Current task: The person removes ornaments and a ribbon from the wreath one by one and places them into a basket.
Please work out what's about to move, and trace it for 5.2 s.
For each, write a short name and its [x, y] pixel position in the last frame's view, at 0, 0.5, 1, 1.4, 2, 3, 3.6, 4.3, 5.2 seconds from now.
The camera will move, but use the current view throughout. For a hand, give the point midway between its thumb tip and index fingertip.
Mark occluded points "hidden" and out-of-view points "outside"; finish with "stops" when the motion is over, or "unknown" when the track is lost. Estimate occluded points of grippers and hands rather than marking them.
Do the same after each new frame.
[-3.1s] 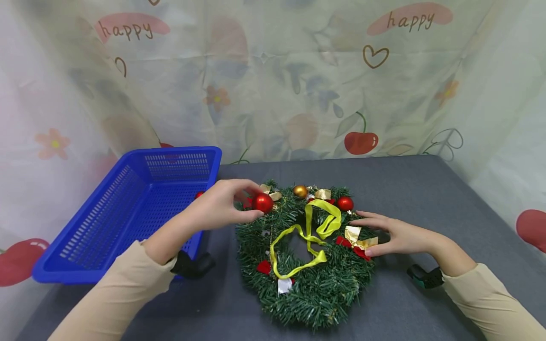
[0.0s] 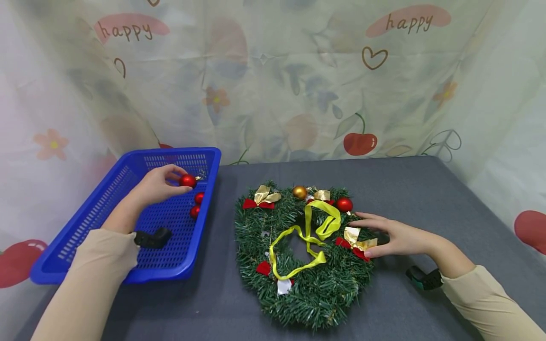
red ball ornament: [188, 182] [185, 186] [185, 190] [186, 196] [188, 204] stops
left hand: [193, 183] [190, 187] [190, 190] [190, 196] [190, 198] [222, 174] [262, 184] [292, 188] [304, 191]

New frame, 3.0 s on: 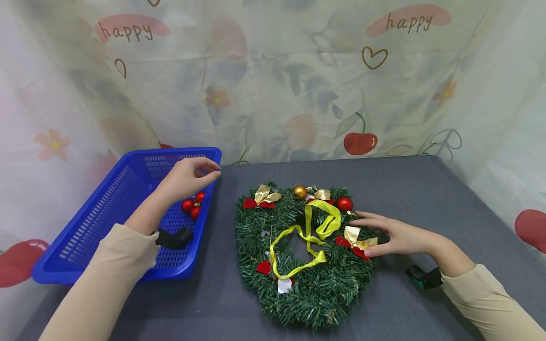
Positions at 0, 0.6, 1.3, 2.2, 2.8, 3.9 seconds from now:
gold ball ornament: [299, 192] [299, 192] [299, 192] [300, 191] [299, 188] [282, 189]
left hand: [222, 173] [263, 184] [292, 188] [304, 191] [302, 189] [287, 190]

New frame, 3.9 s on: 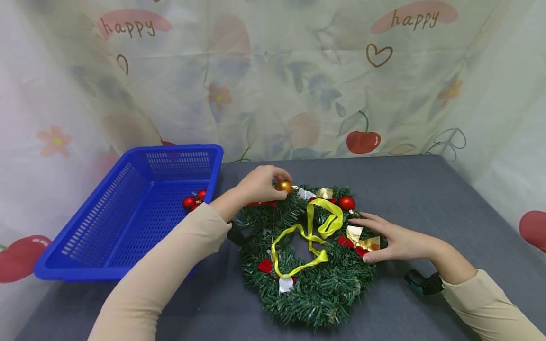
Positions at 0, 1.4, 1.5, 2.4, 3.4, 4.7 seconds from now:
gold ball ornament: [284, 188] [264, 194] [262, 194] [248, 181] [213, 171] [193, 175]
left hand: [289, 188] [269, 194] [268, 194] [253, 182] [218, 171] [198, 174]

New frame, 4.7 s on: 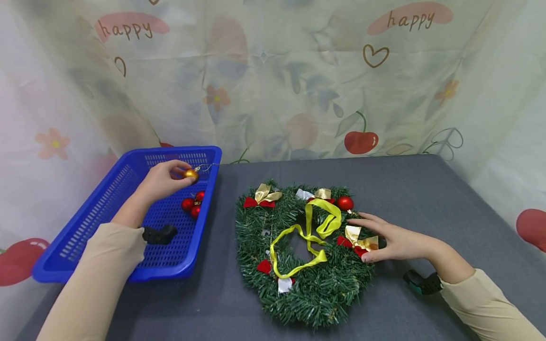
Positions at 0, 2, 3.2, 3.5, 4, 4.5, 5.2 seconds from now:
gold ball ornament: [191, 176] [189, 189] [200, 186] stops
left hand: [196, 175] [195, 187] [237, 167] [269, 177] [311, 196] [324, 193] [334, 190]

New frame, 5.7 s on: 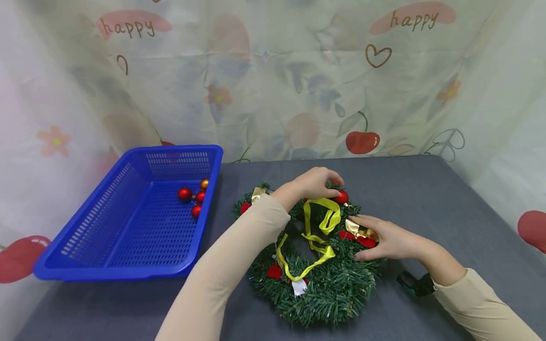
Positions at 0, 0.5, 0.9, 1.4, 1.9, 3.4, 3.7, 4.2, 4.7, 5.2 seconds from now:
red ball ornament: [341, 197] [341, 197] [340, 197] [338, 190] [332, 189] [305, 173] [304, 176] [297, 183] [283, 181] [263, 175]
left hand: [340, 191] [342, 197] [342, 198] [341, 192] [335, 191] [309, 174] [307, 178] [299, 184] [286, 181] [267, 176]

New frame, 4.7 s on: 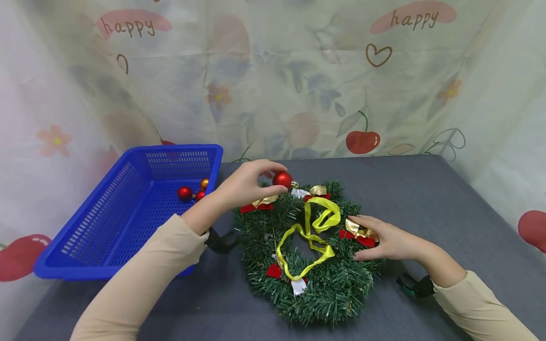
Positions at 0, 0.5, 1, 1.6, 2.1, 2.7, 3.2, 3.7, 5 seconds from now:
red ball ornament: [282, 180] [263, 175] [246, 171] [227, 168] [206, 163] [185, 166] [184, 177] [185, 185] [185, 194]
left hand: [286, 181] [267, 175] [252, 172] [233, 167] [212, 163] [193, 166] [191, 177] [192, 184] [195, 197]

